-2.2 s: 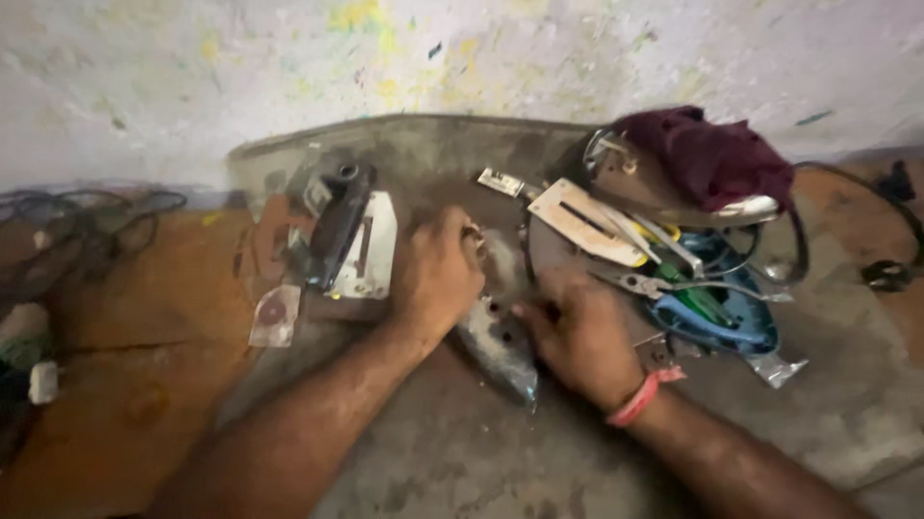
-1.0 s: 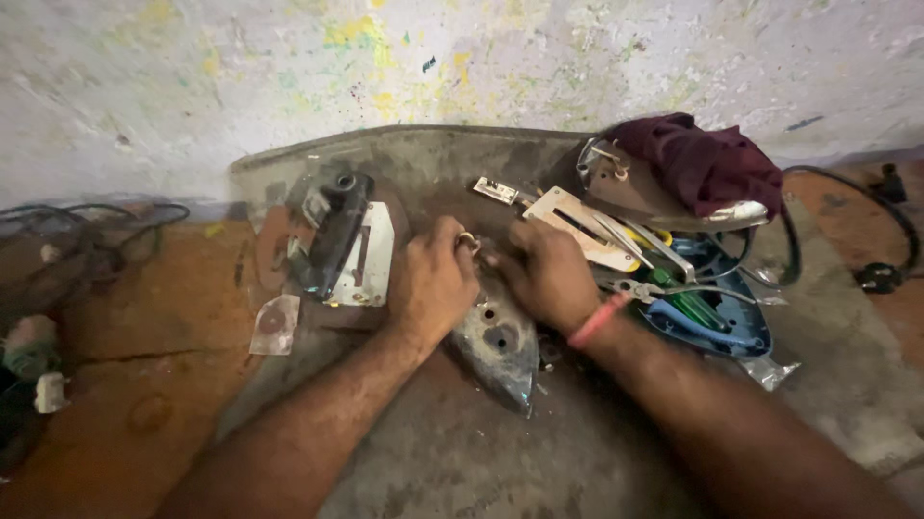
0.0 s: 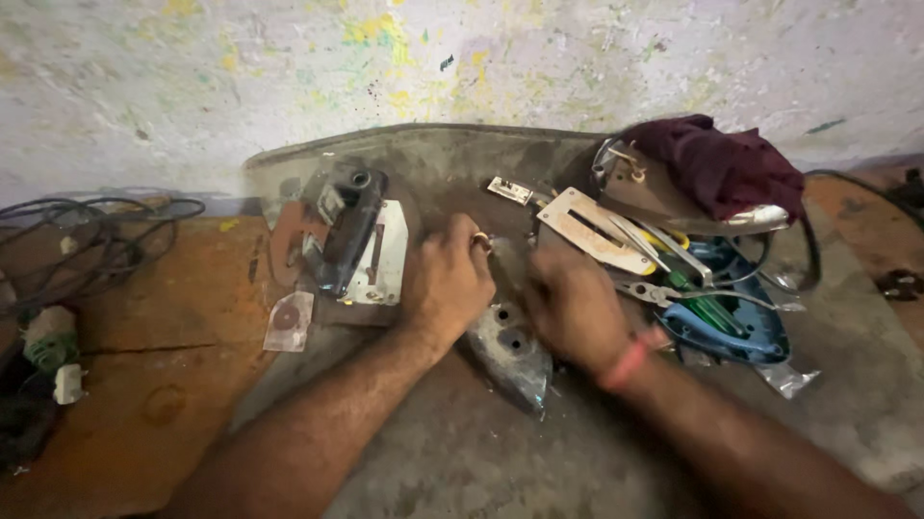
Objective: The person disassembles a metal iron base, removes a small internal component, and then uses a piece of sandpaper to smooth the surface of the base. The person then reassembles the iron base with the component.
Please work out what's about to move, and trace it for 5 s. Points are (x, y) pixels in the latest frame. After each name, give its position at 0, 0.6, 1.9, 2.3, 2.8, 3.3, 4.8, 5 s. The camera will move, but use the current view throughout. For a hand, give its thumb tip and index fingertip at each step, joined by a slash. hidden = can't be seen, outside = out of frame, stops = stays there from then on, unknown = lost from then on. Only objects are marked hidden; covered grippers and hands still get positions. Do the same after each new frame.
right hand: (522, 290)/(535, 284) (521, 296)/(529, 290) (509, 269)/(522, 265) (496, 240)/(503, 230) (497, 252)/(503, 236) (501, 249)/(497, 230) (499, 249)/(504, 231) (523, 305)/(530, 295)

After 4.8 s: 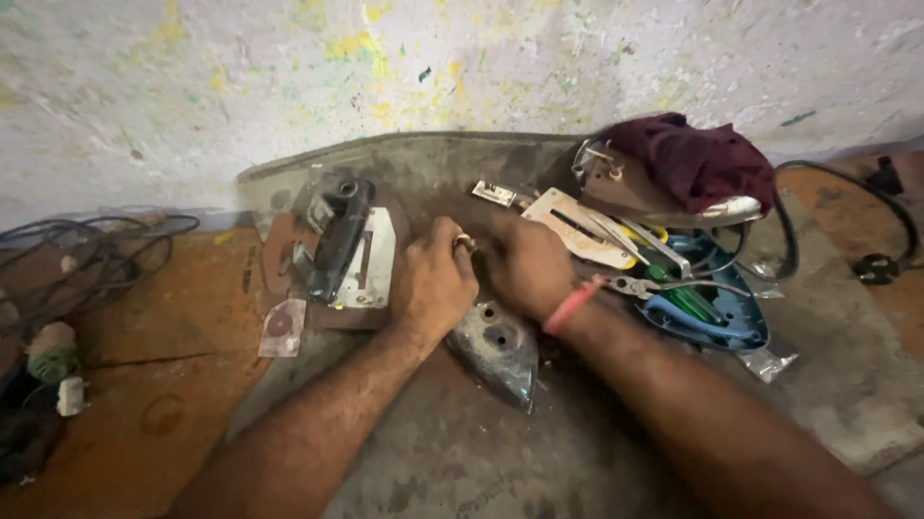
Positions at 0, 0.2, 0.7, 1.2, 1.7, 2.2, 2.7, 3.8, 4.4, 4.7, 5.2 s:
metal iron base shell: (494, 332) (491, 326) (492, 326) (489, 329) (488, 331) (492, 329) (492, 321) (474, 200) (450, 203) (501, 196) (514, 270)
small piece of sandpaper: hidden hidden hidden hidden hidden hidden (557, 234) (570, 227) (580, 273) (602, 250) (611, 279)
left hand: (467, 242)/(460, 232) (465, 243)/(457, 234) (466, 246)/(458, 233) (464, 249)/(456, 237) (465, 247)/(457, 236) (467, 244)/(461, 233) (465, 245)/(461, 242) (446, 185)/(448, 176) (377, 175)/(376, 154) (432, 195)/(425, 166) (502, 286)/(488, 235)
right hand: (482, 248)/(486, 231) (507, 301)/(513, 292) (513, 303)/(507, 284) (508, 305)/(512, 290) (501, 289)/(506, 275) (505, 286)/(511, 275) (549, 183)/(565, 204) (578, 169)/(589, 194) (549, 221)/(560, 237) (578, 194)/(586, 209) (568, 246)/(592, 254)

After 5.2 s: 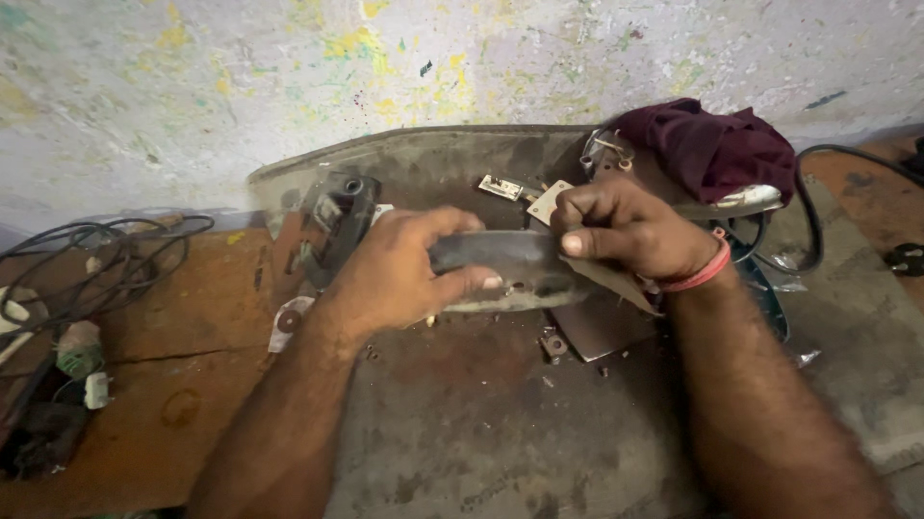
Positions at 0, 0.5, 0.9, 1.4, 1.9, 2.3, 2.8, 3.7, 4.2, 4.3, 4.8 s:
metal iron base shell: (508, 268) (505, 253) (494, 193) (483, 267) (489, 277) (489, 267) (485, 276) (474, 286) (472, 294) (471, 286) (470, 284)
small piece of sandpaper: (606, 277) (620, 211) (564, 259) (546, 289) (540, 289) (536, 282) (534, 268) (506, 282) stops
left hand: (493, 285)/(481, 233) (485, 265)/(476, 245) (463, 209)/(467, 209) (462, 253)/(435, 274) (467, 251)/(448, 245) (500, 345)/(485, 334) (464, 249)/(450, 245) (458, 303)/(465, 233) (460, 329)/(459, 223) (459, 332)/(459, 219) (456, 332)/(452, 215)
right hand: (561, 243)/(588, 252) (616, 151)/(604, 168) (540, 195)/(546, 211) (508, 245)/(521, 260) (512, 254)/(523, 244) (510, 238)/(521, 231) (514, 249)/(525, 241) (488, 297)/(492, 273) (471, 292)/(470, 273) (491, 298)/(482, 276) (492, 302)/(483, 276)

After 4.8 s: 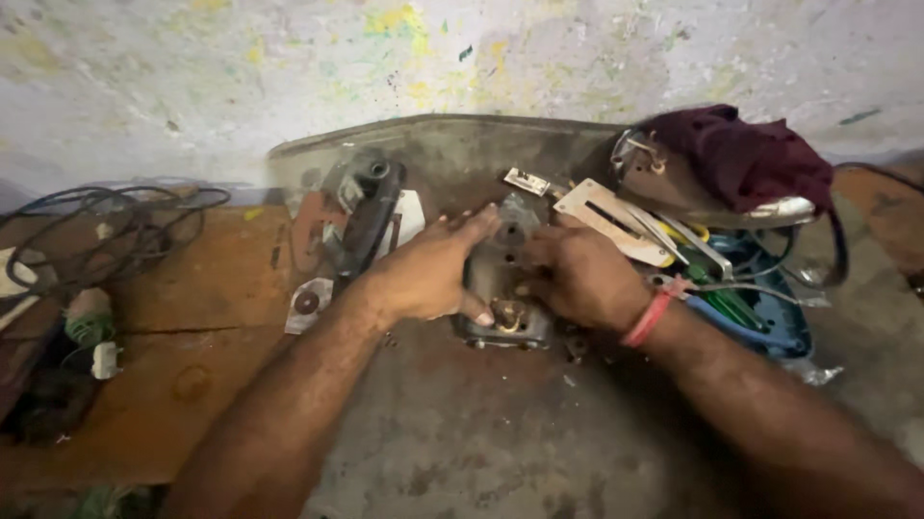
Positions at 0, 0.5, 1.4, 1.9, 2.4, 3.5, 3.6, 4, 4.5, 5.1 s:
small piece of sandpaper: (531, 274) (530, 282) (527, 296) hidden hidden hidden hidden (544, 346) (544, 325) hidden
right hand: (519, 296)/(512, 270) (525, 287)/(523, 270) (513, 280)/(517, 265) (521, 281)/(535, 273) (522, 281)/(540, 272) (523, 265)/(529, 244) (520, 233)/(529, 217) (536, 295)/(547, 288) (534, 294)/(545, 284) (535, 287)/(544, 277)

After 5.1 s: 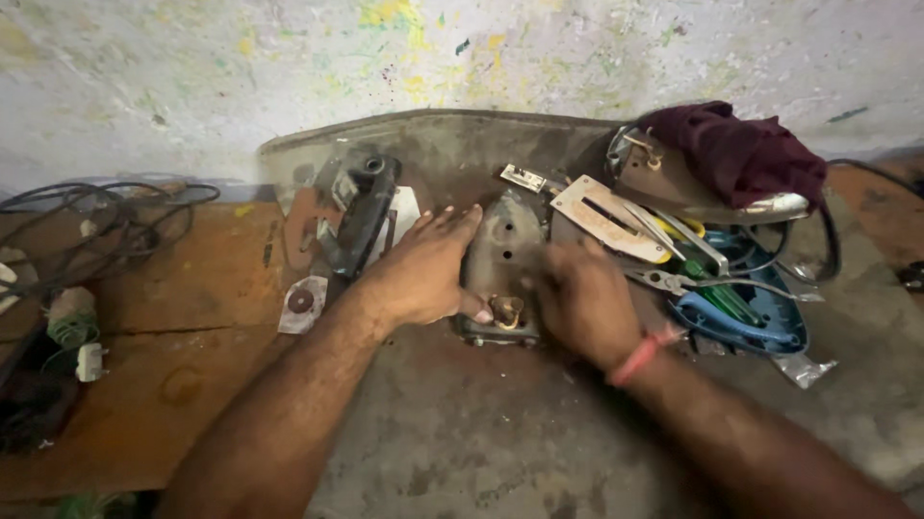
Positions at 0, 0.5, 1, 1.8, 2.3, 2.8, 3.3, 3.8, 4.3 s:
right hand: (532, 283)/(541, 273) (526, 286)/(537, 279) (530, 286)/(536, 276) (509, 207)/(521, 197) (514, 213)/(525, 205) (520, 212)/(528, 204) (528, 231)/(536, 215) (527, 240)/(535, 235) (527, 260)/(536, 250)

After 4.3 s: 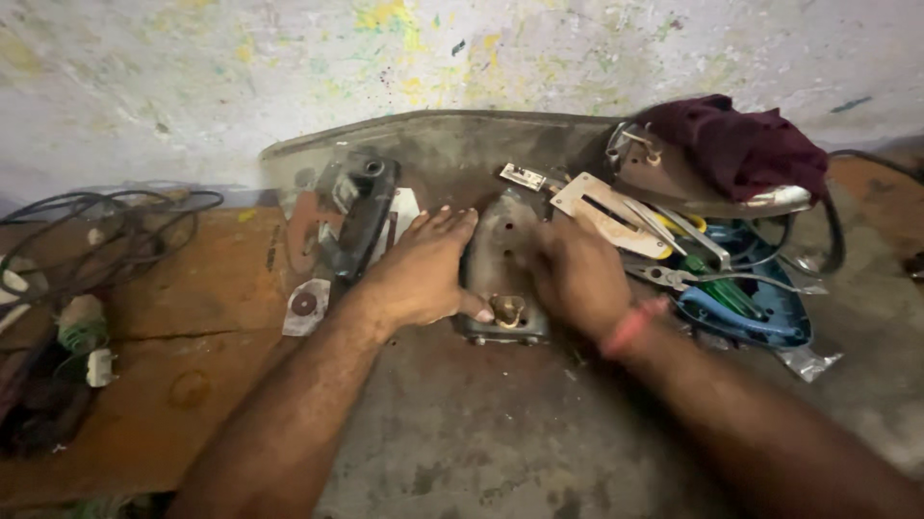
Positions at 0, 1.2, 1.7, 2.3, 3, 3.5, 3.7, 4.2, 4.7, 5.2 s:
metal iron base shell: (504, 270) (507, 271) (505, 267) (510, 269) (509, 268) (511, 267) (512, 271) (507, 268) (505, 262) (476, 272)
small piece of sandpaper: hidden hidden hidden (519, 202) (521, 205) (523, 207) (588, 212) (553, 273) (574, 240) (583, 229)
left hand: (481, 318)/(463, 211) (484, 318)/(467, 210) (485, 320)/(466, 211) (489, 321)/(470, 210) (489, 319)/(467, 209) (483, 311)/(468, 213) (477, 288)/(471, 213) (479, 268)/(470, 195) (491, 228)/(468, 207) (516, 216)/(489, 206)
right hand: (522, 259)/(531, 248) (510, 204)/(523, 196) (517, 208)/(526, 198) (514, 197)/(523, 183) (515, 242)/(525, 229) (522, 192)/(535, 182) (590, 158)/(598, 171) (533, 221)/(531, 211) (570, 174)/(559, 189) (580, 167)/(575, 186)

